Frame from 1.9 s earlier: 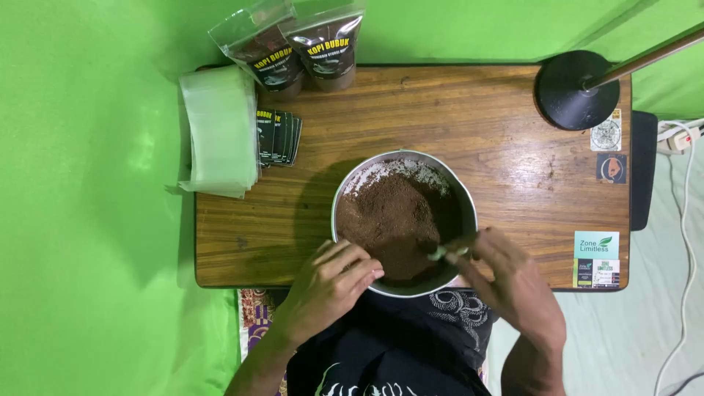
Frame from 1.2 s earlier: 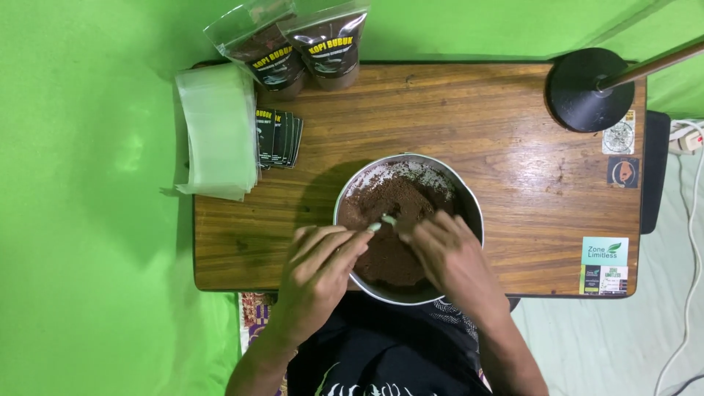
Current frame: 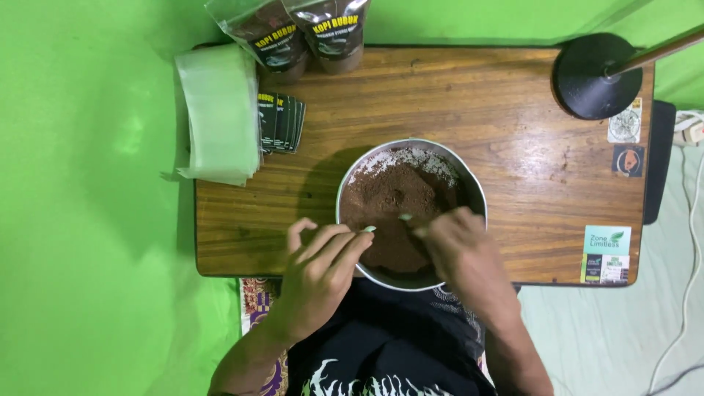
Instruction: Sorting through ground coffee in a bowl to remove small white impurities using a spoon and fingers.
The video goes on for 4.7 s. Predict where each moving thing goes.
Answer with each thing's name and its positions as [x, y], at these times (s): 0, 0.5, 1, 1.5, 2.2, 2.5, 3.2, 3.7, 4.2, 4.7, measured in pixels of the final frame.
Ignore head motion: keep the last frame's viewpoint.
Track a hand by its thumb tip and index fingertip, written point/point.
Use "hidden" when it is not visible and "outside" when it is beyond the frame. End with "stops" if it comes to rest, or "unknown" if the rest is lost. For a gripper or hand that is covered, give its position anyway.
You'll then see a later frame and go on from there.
small pale green plastic spoon: [409, 219] [371, 230] [364, 229] [409, 222] [407, 210] [402, 226] [391, 226] [387, 226] [396, 224] [423, 225]
small pale plastic spoon: [367, 230] [344, 217] [348, 224] [351, 229] [365, 211] [359, 238] [351, 215] [353, 226] [372, 229] [389, 232]
left hand: [359, 243]/[369, 234] [339, 236]/[348, 222] [334, 239]/[338, 232] [349, 244]/[353, 231] [365, 220]/[371, 218] [355, 257]/[367, 240] [351, 222]/[358, 221] [347, 238]/[356, 236] [351, 241]/[362, 233] [386, 242]/[396, 233]
right hand: [420, 236]/[430, 240] [392, 250]/[385, 241] [386, 246]/[388, 249] [439, 246]/[432, 240] [422, 230]/[419, 228] [421, 250]/[422, 246] [416, 248]/[422, 262] [404, 239]/[410, 250] [415, 242]/[422, 255] [437, 242]/[433, 229]

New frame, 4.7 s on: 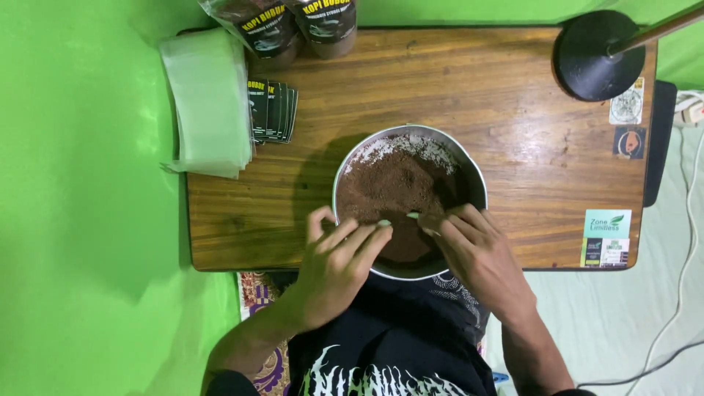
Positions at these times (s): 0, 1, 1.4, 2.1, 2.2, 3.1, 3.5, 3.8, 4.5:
small pale green plastic spoon: [417, 217] [432, 216] [412, 234] [410, 229] [419, 235] [439, 215] [408, 238] [424, 180] [434, 222]
small pale plastic spoon: [383, 224] hidden hidden [378, 230] [375, 239] [368, 210] [364, 197] [396, 246] [375, 229]
left hand: [380, 235]/[390, 226] [389, 255]/[403, 242] [371, 236]/[383, 228] [369, 253]/[383, 242] [367, 256]/[377, 249] [369, 256]/[375, 245] [359, 209]/[364, 205] [390, 262]/[399, 261] [362, 243]/[371, 238]
right hand: [432, 233]/[427, 221] [447, 247]/[443, 234] [429, 253]/[426, 237] [426, 262]/[431, 260] [440, 261]/[438, 254] [457, 228]/[454, 221] [425, 259]/[429, 266] [438, 207]/[438, 211] [443, 240]/[448, 244]

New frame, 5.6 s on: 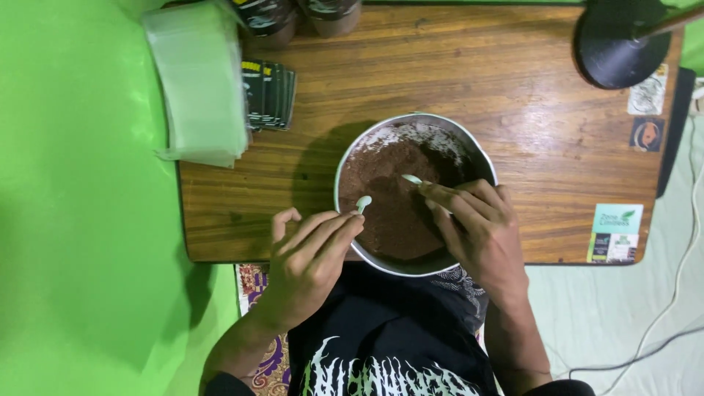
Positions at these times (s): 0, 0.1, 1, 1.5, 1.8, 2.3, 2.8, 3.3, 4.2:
small pale green plastic spoon: [417, 180] [395, 176] [366, 171] [408, 163] [422, 162] [409, 159] [413, 156] [442, 175] [422, 211]
small pale plastic spoon: [362, 205] [364, 201] [352, 199] [348, 173] [346, 171] [378, 161] [388, 161] [418, 183] [392, 211]
left hand: [354, 228]/[361, 220] [350, 225]/[359, 219] [347, 223]/[350, 216] [349, 195]/[355, 179] [346, 193]/[354, 174] [376, 178]/[384, 166] [387, 178]/[394, 165] [408, 198]/[421, 186] [377, 232]/[393, 219]
right hand: [436, 205]/[430, 203] [417, 196]/[406, 195] [391, 193]/[374, 178] [431, 190]/[423, 172] [445, 189]/[438, 173] [427, 180]/[428, 169] [428, 180]/[426, 162] [458, 205]/[451, 179] [438, 241]/[434, 220]

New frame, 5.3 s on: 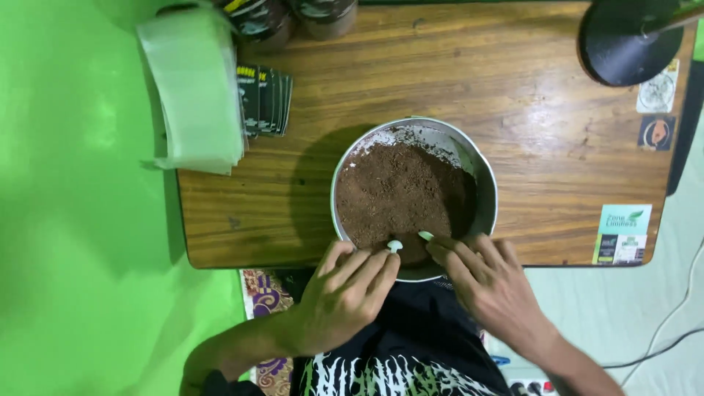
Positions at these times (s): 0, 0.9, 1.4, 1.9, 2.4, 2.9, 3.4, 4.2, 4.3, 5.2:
small pale green plastic spoon: [429, 236] [424, 231] [426, 231] [404, 246] [404, 243] [405, 218] [390, 204] [441, 208] [449, 197] [424, 193]
small pale plastic spoon: [394, 247] [400, 238] [404, 232] [381, 241] [377, 238] [378, 234] [381, 232] [380, 232] [380, 232] hidden
left hand: [381, 266]/[395, 252] [406, 244]/[420, 240] [404, 247]/[412, 243] [381, 251]/[386, 248] [371, 245]/[381, 246] [372, 244]/[376, 245] [374, 242]/[379, 238] [371, 241]/[379, 239] [373, 240]/[377, 237] [389, 206]/[393, 204]
right hand: [452, 267]/[444, 247] [447, 256]/[440, 237] [447, 245]/[440, 239] [416, 269]/[415, 259] [415, 268]/[414, 260] [426, 237]/[427, 235] [410, 222]/[415, 223] [462, 226]/[458, 219] [468, 211]/[464, 198] [439, 209]/[436, 209]

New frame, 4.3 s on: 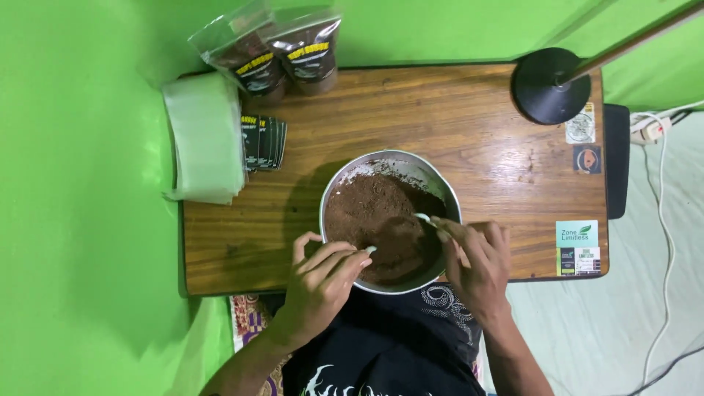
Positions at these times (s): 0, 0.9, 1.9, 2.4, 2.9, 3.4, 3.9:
small pale green plastic spoon: [427, 219] [403, 214] [424, 216] [422, 213] [424, 209] [419, 210] [420, 213]
left hand: [363, 260]/[365, 255] [375, 227]/[377, 225] [405, 218]/[409, 215] [392, 212]/[391, 212] [399, 213]/[400, 213] [400, 215]/[408, 212] [397, 207]/[401, 204]
right hand: [444, 231]/[439, 218] [417, 227]/[415, 228] [432, 233]/[432, 235] [438, 234]/[435, 231] [440, 226]/[433, 212] [426, 224]/[427, 211] [430, 226]/[430, 211]

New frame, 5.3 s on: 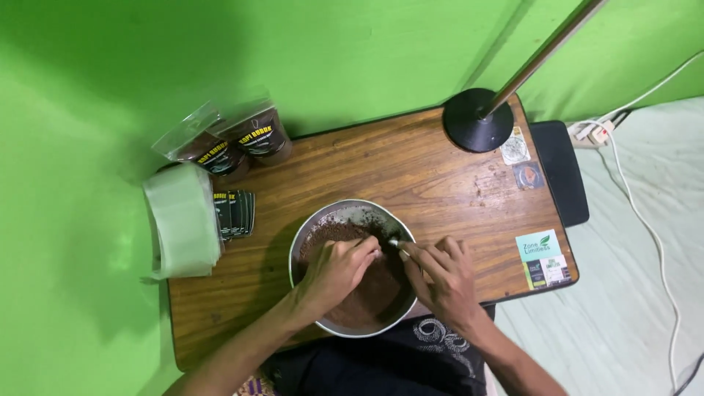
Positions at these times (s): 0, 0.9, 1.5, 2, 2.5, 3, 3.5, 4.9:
small pale green plastic spoon: [397, 244] [404, 247] [406, 260] [386, 274] [396, 256] [408, 249] [381, 230] [393, 232]
small pale plastic spoon: hidden hidden [353, 257] [348, 280] [338, 255] [358, 273] [346, 241] [349, 235]
left hand: [375, 252]/[375, 251] [384, 254]/[384, 253] [347, 258]/[347, 256] [348, 279]/[348, 274] [337, 259]/[331, 253] [354, 280]/[351, 277] [341, 250]/[341, 245] [347, 245]/[348, 238]
right hand: [406, 255]/[402, 248] [414, 259]/[408, 251] [424, 261]/[422, 251] [401, 277]/[394, 264] [411, 265]/[409, 252] [424, 246]/[421, 238] [396, 235]/[392, 231] [417, 235]/[412, 231]

